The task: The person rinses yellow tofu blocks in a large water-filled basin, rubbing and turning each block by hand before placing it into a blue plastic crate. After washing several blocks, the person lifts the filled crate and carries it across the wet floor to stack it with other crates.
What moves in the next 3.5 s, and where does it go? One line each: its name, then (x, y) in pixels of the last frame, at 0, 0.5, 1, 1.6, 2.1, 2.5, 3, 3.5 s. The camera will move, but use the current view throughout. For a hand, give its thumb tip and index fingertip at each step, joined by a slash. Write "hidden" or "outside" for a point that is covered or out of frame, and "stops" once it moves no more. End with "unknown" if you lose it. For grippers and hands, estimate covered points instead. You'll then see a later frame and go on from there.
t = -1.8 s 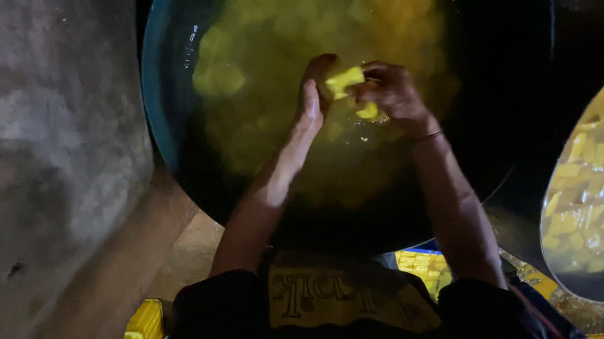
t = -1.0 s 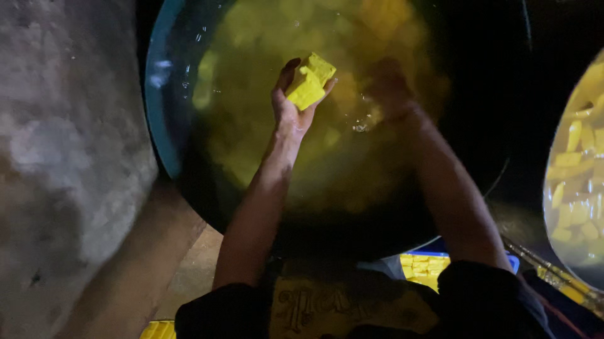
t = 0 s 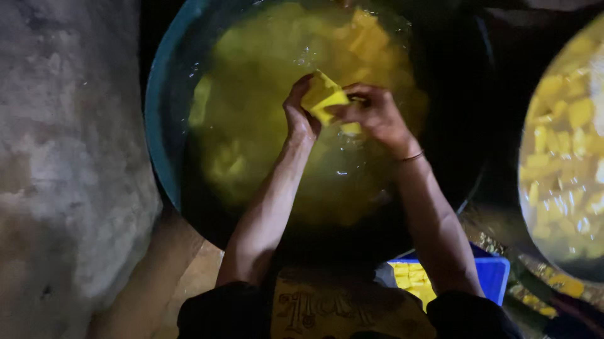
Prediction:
stack of yellow tofu blocks: (326, 98) (396, 171) (455, 314) hidden hidden hidden hidden hidden
left hand: (303, 83)/(312, 73) (404, 128)/(428, 133) (483, 277)/(479, 256) (444, 257)/(444, 219) (274, 181)/(271, 167) (283, 180)/(280, 170) (248, 98)/(233, 85) (270, 71)/(254, 59)
right hand: (340, 111)/(336, 101) (387, 196)/(437, 128) (469, 327)/(460, 306) (396, 276)/(408, 284) (351, 186)/(357, 175) (299, 121)/(301, 108) (279, 61)/(277, 44) (293, 29)/(282, 25)

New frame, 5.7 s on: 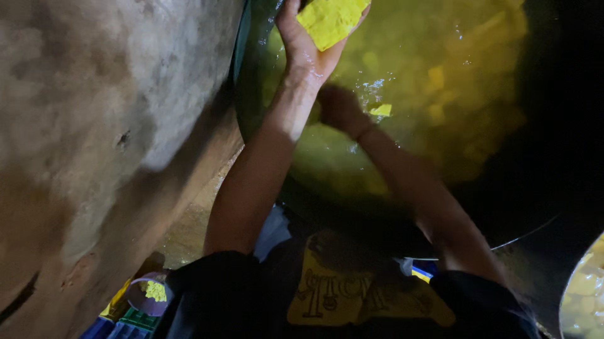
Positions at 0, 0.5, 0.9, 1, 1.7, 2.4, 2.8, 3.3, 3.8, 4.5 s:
stack of yellow tofu blocks: hidden (353, 28) (416, 99) (432, 120) outside hidden hidden hidden hidden hidden
right hand: (311, 110)/(319, 100) (372, 114)/(369, 95) (434, 126)/(441, 110) (471, 139)/(474, 130) outside (417, 256)/(423, 267) (451, 263)/(474, 252) (350, 163)/(358, 145) (342, 106)/(358, 99) (369, 84)/(360, 65)

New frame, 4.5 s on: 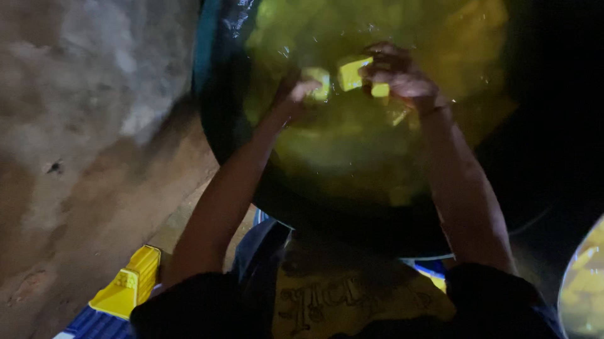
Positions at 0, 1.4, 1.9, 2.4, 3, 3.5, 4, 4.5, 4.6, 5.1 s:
stack of yellow tofu blocks: (317, 84) hidden hidden (295, 36) (343, 49) (398, 92) (446, 151) outside outside hidden
right hand: (358, 79)/(348, 61) (382, 97)/(380, 85) (294, 116)/(280, 102) (328, 116)/(320, 93) (410, 139)/(418, 122) (415, 125)/(419, 109) (425, 164)/(531, 137) outside outside (393, 283)/(404, 301)

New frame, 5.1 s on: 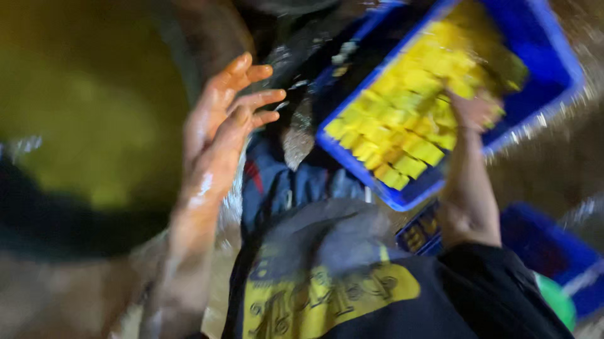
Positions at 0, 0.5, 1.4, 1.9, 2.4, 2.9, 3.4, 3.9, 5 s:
stack of yellow tofu blocks: hidden hidden (129, 30) (120, 18) (85, 27) (82, 50) (40, 65) (38, 64) (84, 8)
left hand: (243, 105)/(246, 56) (199, 105)/(188, 94) (111, 16)/(128, 22) outside/(101, 4) (43, 28)/(52, 5) (51, 62)/(53, 33) (18, 85)/(9, 54) (11, 77)/(2, 46) outside
right hand: (434, 93)/(474, 85) (294, 31)/outside outside outside (89, 31)/(89, 9) (159, 17)/outside outside outside (20, 68)/outside

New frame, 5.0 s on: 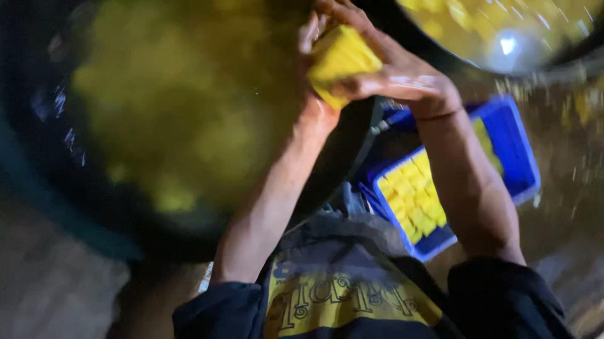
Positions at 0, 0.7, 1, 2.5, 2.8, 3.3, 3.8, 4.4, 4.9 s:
stack of yellow tofu blocks: (342, 64) (459, 136) hidden hidden hidden hidden hidden hidden hidden
stack of yellow tofu blocks: hidden hidden hidden hidden (251, 67) (216, 67) (226, 66) (213, 69) (197, 66)
left hand: (308, 37)/(331, 35) (415, 93)/(401, 75) (280, 74)/(259, 48) (282, 64)/(262, 46) (257, 67)/(231, 45) (192, 56)/(201, 49) (211, 61)/(223, 51) (182, 66)/(197, 46) (171, 64)/(176, 47)
right hand: (345, 88)/(334, 6) (450, 127)/(464, 130) (437, 125)/(454, 120) (284, 19)/(283, 0) (224, 16)/outside (240, 27)/(237, 14) (211, 50)/(197, 27) (250, 7)/outside (226, 18)/outside

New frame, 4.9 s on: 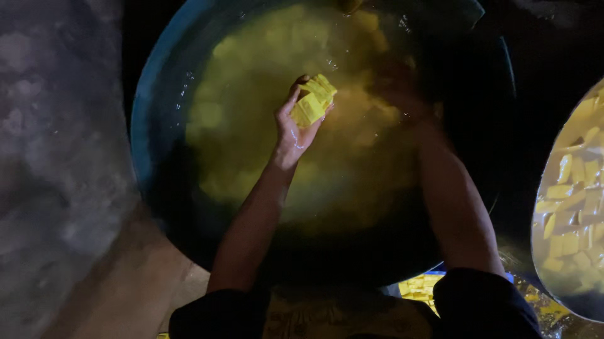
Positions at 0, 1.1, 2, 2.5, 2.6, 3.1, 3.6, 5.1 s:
stack of yellow tofu blocks: (313, 101) (469, 273) (454, 265) hidden hidden hidden hidden hidden
left hand: (295, 85)/(309, 73) (478, 231)/(489, 203) (442, 281)/(444, 246) (324, 177)/(325, 161) (327, 174)/(328, 160) (347, 171)/(347, 158) (348, 121)/(350, 106) (316, 101)/(337, 93)
right hand: (360, 74)/(378, 59) (462, 322)/(479, 266) (456, 271)/(454, 274) (497, 275)/(505, 268) (429, 232)/(442, 220) (373, 142)/(383, 131) (406, 115)/(410, 104) (355, 111)/(354, 92)

